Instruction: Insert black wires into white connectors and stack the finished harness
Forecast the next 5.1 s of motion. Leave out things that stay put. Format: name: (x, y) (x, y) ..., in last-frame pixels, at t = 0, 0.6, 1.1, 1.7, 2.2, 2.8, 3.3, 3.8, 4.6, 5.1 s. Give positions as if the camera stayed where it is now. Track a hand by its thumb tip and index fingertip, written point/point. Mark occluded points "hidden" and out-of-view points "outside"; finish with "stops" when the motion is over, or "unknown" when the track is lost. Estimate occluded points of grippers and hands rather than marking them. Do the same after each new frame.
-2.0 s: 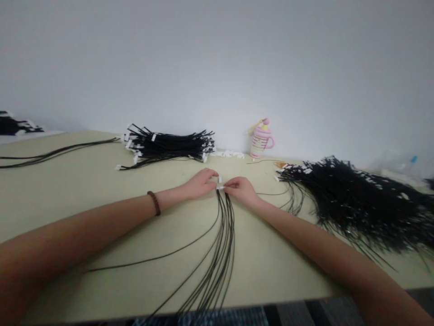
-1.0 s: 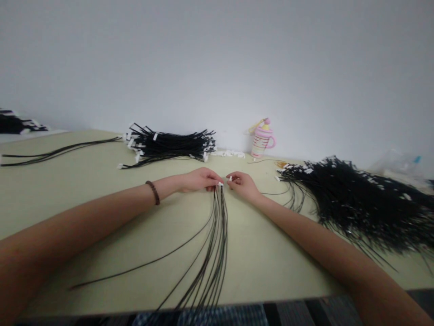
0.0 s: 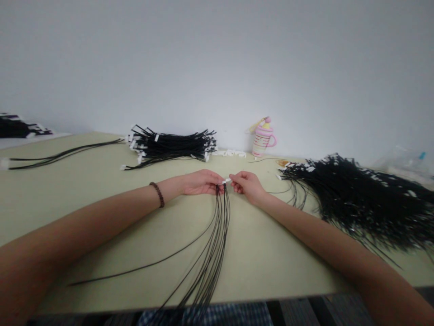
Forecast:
small white connector: (229, 180) (228, 180) (228, 181) (228, 182) (228, 181) (228, 177) (225, 173) (225, 173) (221, 174) (221, 174)
left hand: (223, 183)/(227, 185) (225, 182)/(225, 186) (225, 182)/(225, 185) (226, 182)/(226, 187) (227, 182)/(226, 186) (225, 179)/(225, 182) (223, 176)/(223, 178) (221, 176)/(220, 177) (217, 175)/(216, 176) (217, 176)/(216, 177)
right hand: (230, 175)/(234, 180) (230, 176)/(234, 180) (229, 177)/(235, 182) (229, 177)/(234, 182) (231, 174)/(232, 181) (225, 186)/(227, 191) (263, 152)/(262, 152) (271, 150)/(272, 151) (235, 188)/(233, 196) (235, 189)/(233, 196)

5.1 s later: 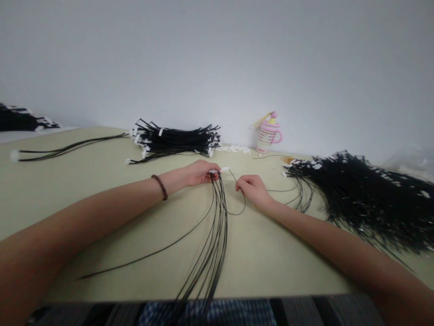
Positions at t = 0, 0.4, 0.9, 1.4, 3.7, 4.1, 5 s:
small white connector: (224, 169) (225, 171) (230, 175) stops
left hand: (221, 171)/(220, 172) (222, 172)/(220, 173) (226, 176)/(223, 179) (226, 179)/(224, 184) stops

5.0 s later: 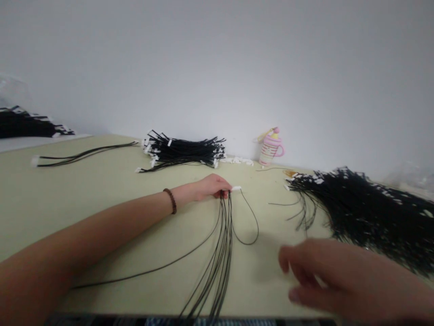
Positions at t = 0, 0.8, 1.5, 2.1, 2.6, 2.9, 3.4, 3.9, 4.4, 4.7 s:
black wire harness bundle: (226, 241) (231, 240) (233, 249) (233, 250) (235, 249) (234, 248) (234, 247) stops
small white connector: (236, 188) (247, 187) (245, 194) (245, 194) (245, 194) (243, 194) (244, 193) (243, 189) stops
left hand: (232, 190)/(230, 196) (244, 188)/(240, 193) (242, 195)/(239, 201) (242, 197)/(240, 203) (242, 196)/(238, 202) (243, 194)/(237, 200) (243, 194)/(237, 199) (240, 191)/(235, 195) stops
right hand: (278, 270)/(274, 256) (253, 196)/(252, 187) (239, 202)/(240, 214) (240, 202)/(239, 211) (241, 203)/(241, 211) (248, 205)/(244, 201) (321, 156)/(317, 157) (259, 205)/(260, 212) stops

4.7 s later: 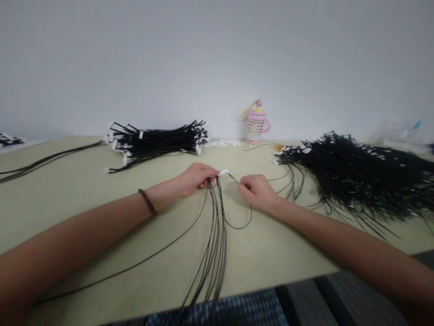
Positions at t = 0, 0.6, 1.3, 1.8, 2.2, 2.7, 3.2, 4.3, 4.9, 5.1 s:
black wire harness bundle: (218, 230) (219, 229) (216, 232) (217, 232) (217, 224) (204, 231) (217, 231) stops
small white connector: (224, 172) (224, 172) (226, 178) (226, 178) (224, 166) (231, 180) (228, 174) (225, 171) stops
left hand: (220, 175)/(216, 180) (221, 174)/(216, 179) (222, 179)/(218, 184) (222, 180)/(220, 185) (219, 166)/(217, 172) (226, 179)/(223, 185) (225, 176)/(221, 182) (222, 173)/(219, 180) stops
right hand: (241, 186)/(245, 195) (241, 185)/(245, 194) (234, 188)/(235, 194) (233, 187)/(233, 193) (234, 184)/(232, 188) (244, 171)/(239, 166) (234, 183)/(234, 187) (269, 146)/(264, 145) (275, 139)/(274, 142) (241, 170)/(242, 176)

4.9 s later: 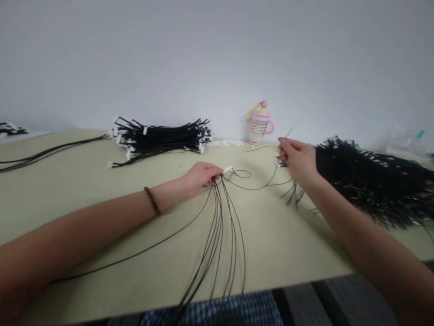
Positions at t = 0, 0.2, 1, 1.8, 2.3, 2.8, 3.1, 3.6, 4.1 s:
right hand: (280, 141)/(279, 144) (244, 170)/(245, 176) (242, 183)/(243, 191) (240, 181)/(239, 190) (241, 182)/(238, 190) (239, 184)/(242, 191) (238, 183)/(238, 185) stops

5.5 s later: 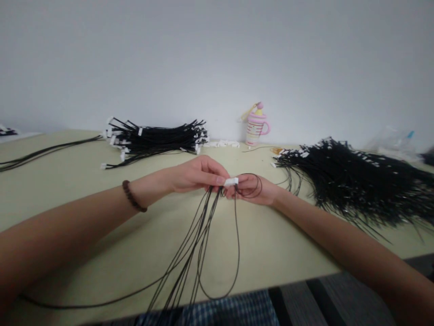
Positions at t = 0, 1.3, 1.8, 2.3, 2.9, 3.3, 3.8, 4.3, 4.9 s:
black wire harness bundle: (202, 234) (206, 222) (199, 243) (217, 238) (219, 238) (220, 236) (219, 234) stops
small white connector: (231, 182) (220, 157) (232, 202) (230, 181) (229, 181) (227, 177) (226, 175) stops
left hand: (226, 184)/(226, 188) (216, 164)/(216, 167) (227, 201)/(225, 206) (225, 183)/(226, 188) (225, 183)/(225, 188) (225, 178)/(223, 185) (225, 178)/(223, 182) (221, 177)/(220, 179) (221, 177)/(220, 180)

